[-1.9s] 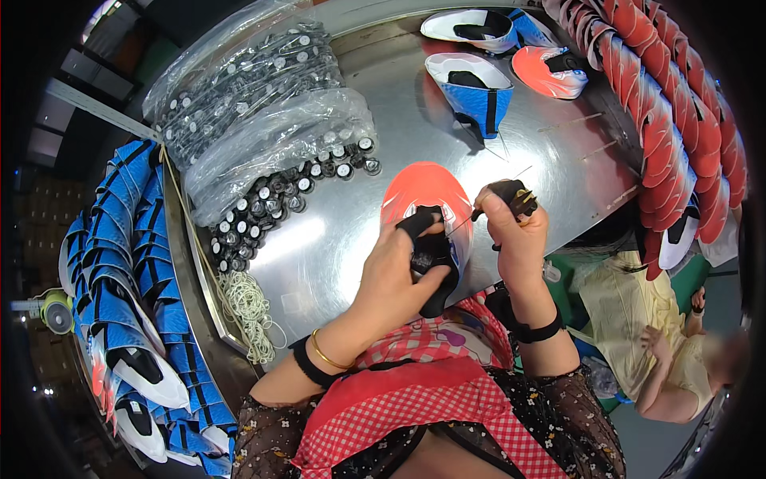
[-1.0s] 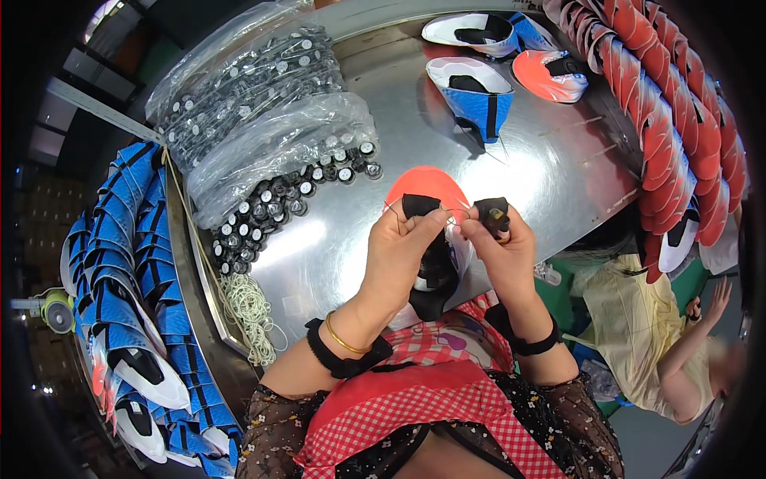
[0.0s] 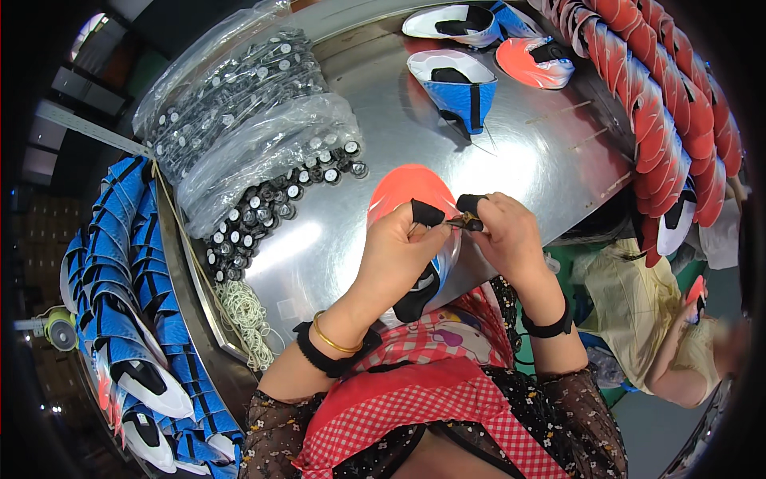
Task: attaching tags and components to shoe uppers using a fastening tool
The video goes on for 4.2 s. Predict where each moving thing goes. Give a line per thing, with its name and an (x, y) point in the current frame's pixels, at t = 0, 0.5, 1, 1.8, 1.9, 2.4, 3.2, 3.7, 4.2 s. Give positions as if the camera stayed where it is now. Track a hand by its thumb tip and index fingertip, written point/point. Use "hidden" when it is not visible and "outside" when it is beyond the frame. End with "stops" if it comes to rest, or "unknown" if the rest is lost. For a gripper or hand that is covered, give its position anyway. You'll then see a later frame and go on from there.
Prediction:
orange, white and blue shoe upper: (413, 239) (411, 241) (403, 240) (406, 240) (407, 240) (405, 243) (400, 243) stops
small black and yellow pliers: (468, 223) (496, 201) (498, 191) (484, 215) (466, 220) (465, 219) (495, 193) (467, 188) (464, 195)
left hand: (443, 228)/(439, 232) (420, 217)/(421, 221) (442, 214)/(439, 216) (434, 210)/(435, 209) (433, 209)/(435, 210) (444, 221)/(440, 224) (420, 186)/(435, 194) (444, 193)/(466, 228) (437, 200)/(455, 232)
right hand: (477, 228)/(475, 214) (478, 211)/(488, 198) (467, 194)/(477, 191) (457, 226)/(462, 215) (470, 222)/(472, 211) (472, 224)/(474, 213) (492, 195)/(492, 182) (467, 189)/(462, 170) (461, 199)/(466, 185)

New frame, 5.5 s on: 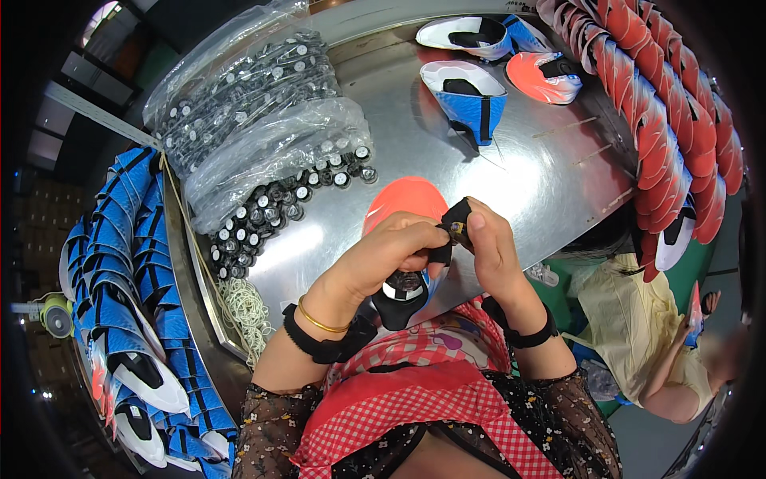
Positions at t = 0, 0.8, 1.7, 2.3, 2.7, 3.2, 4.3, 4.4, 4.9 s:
orange, white and blue shoe upper: (405, 249) (415, 241) (418, 251) (416, 240) (418, 240) (414, 245) (198, 385) (191, 392) (135, 374)
small black and yellow pliers: (461, 231) (474, 230) (432, 264) (468, 257) (485, 226) (438, 247) (452, 205) stops
round black lacing dial: hidden (420, 268) (415, 192) (430, 228) (450, 217) hidden hidden hidden hidden
left hand: (438, 234)/(437, 263) (417, 273)/(415, 252) (419, 197)/(428, 197) (435, 259)/(435, 248) (415, 277)/(405, 255) (403, 272)/(400, 263) (173, 354)/(163, 330) (164, 366)/(156, 344) (119, 366)/(113, 356)
right hand: (472, 211)/(455, 228) (439, 243)/(437, 236) (399, 279)/(409, 278) (446, 252)/(441, 225) (455, 228)/(457, 212) (428, 254)/(437, 244) (427, 191)/(425, 202) (427, 195)/(424, 205) (427, 198)/(433, 209)

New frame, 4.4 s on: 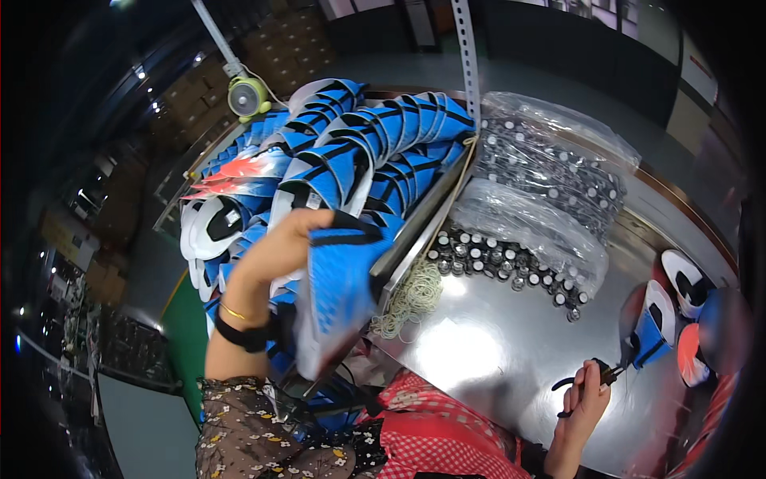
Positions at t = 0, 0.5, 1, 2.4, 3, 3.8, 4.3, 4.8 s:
orange, white and blue shoe upper: (339, 287) (281, 210) (304, 212) (299, 218) stops
orange, white and blue shoe upper: (653, 326) (653, 326) (654, 325) (561, 378) (556, 379) (566, 373) stops
small black and yellow pliers: (596, 377) (591, 374) (663, 339) (575, 417) (516, 395) (559, 395) (559, 398) (571, 398)
round black lacing dial: hidden hidden hidden hidden hidden (563, 334) (566, 341) (575, 354)
left hand: (350, 252)/(364, 234) (275, 189)/(280, 179) (284, 187)/(286, 165) (534, 324)/(537, 310) (547, 305)/(549, 297) (560, 331)/(566, 326) (562, 339)/(567, 332) (573, 354)/(584, 343)
right hand: (594, 360)/(585, 363) (584, 361)/(579, 369) (655, 340)/(665, 330) (570, 412)/(576, 406) (526, 401)/(533, 389) (560, 378)/(569, 387) (558, 385)/(569, 390) (561, 389)/(572, 390)

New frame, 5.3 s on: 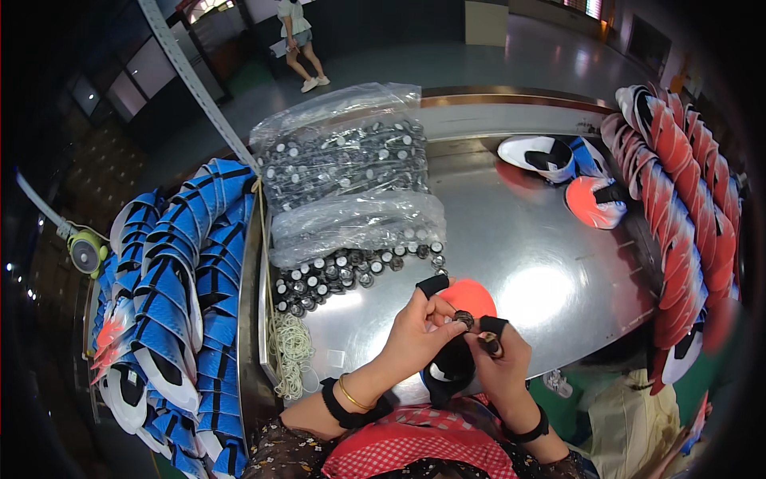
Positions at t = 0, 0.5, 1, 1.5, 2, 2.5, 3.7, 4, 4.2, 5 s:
small black and yellow pliers: (490, 344) (487, 355) (532, 321) (502, 343) (493, 349) (509, 345) (524, 339) (522, 327) (508, 326) (517, 314)
left hand: (458, 328)/(450, 287) (462, 329)/(451, 310) (462, 332)/(452, 311) (451, 303)/(459, 290) (459, 311)/(462, 291) (468, 327)/(471, 300) (492, 321)/(492, 321) (484, 311)/(487, 310) (478, 307)/(478, 307) (485, 323)/(484, 328)
right hand: (466, 336)/(482, 333) (492, 363)/(497, 357) (498, 324)/(498, 322) (485, 327)/(498, 328) (485, 339)/(499, 340) (481, 335)/(495, 328) (502, 323)/(511, 318) (495, 326)/(498, 321) (498, 329)/(507, 314) (523, 323)/(528, 315)

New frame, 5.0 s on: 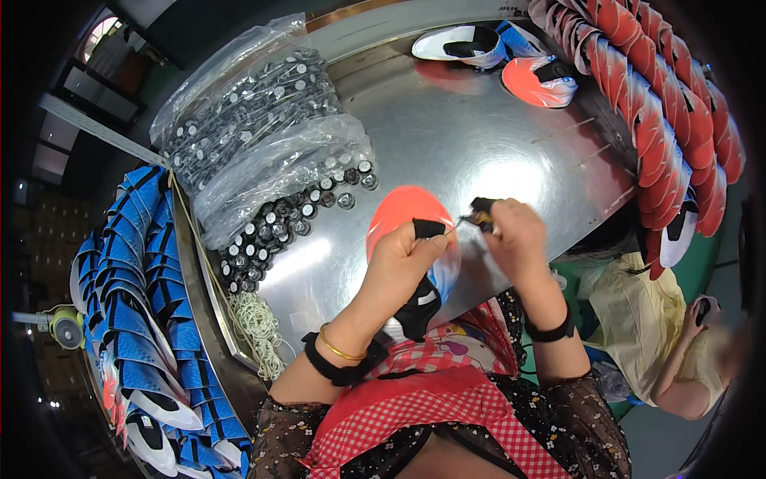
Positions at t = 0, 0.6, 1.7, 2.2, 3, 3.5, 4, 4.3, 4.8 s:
orange, white and blue shoe upper: (414, 257) (400, 258) (406, 265) (405, 265) (407, 275) stops
small black and yellow pliers: (479, 219) (455, 249) (478, 239) (465, 238) (481, 210) (469, 224) (470, 242) (464, 258) (467, 259)
left hand: (441, 239)/(442, 245) (431, 247)/(433, 237) (431, 229)/(433, 229) (443, 242)/(440, 246) (449, 232)/(468, 245) (455, 229)/(469, 255) (448, 248)/(451, 282) (452, 262)/(449, 289) (454, 260)/(450, 288)
right hand: (489, 228)/(491, 218) (431, 249)/(438, 231) (464, 244)/(466, 235) (479, 246)/(477, 236) (483, 210)/(478, 195) (469, 224)/(466, 203) (480, 227)/(467, 252) (472, 241)/(456, 256) (472, 244)/(459, 258)

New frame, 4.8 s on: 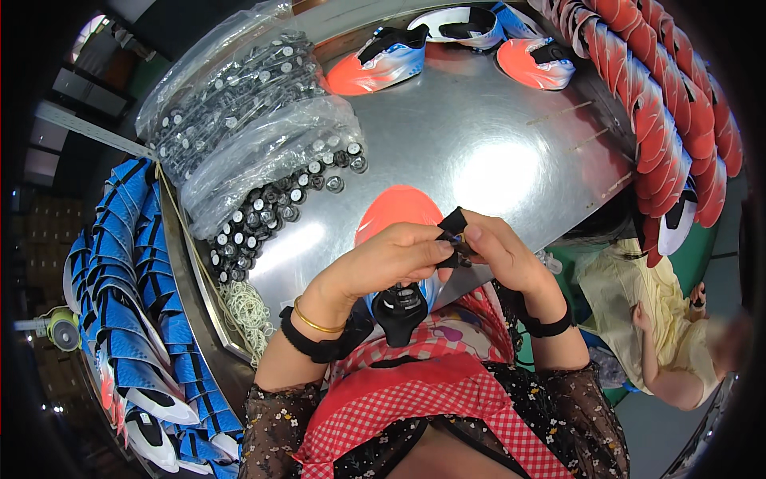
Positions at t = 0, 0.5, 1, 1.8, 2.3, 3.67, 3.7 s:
orange, white and blue shoe upper: (401, 261) (402, 264) (426, 249) (427, 240) (425, 252) (327, 343) (305, 345)
small black and yellow pliers: (461, 243) (454, 251) (448, 274) (447, 265) (482, 226) (396, 223) (385, 231)
round black lacing dial: hidden hidden (406, 210) (400, 189) (453, 220) hidden hidden
left hand: (448, 245)/(444, 274) (442, 218)/(454, 208) (411, 221)/(411, 215) (404, 196)/(399, 187) (406, 275)/(409, 260) (299, 329)/(279, 305) (265, 333)/(255, 323)
right hand: (467, 227)/(452, 242) (428, 268)/(424, 262) (422, 291)/(426, 280) (413, 278)/(420, 266) (453, 233)/(457, 214) (382, 236)/(375, 227) (370, 248)/(363, 239)

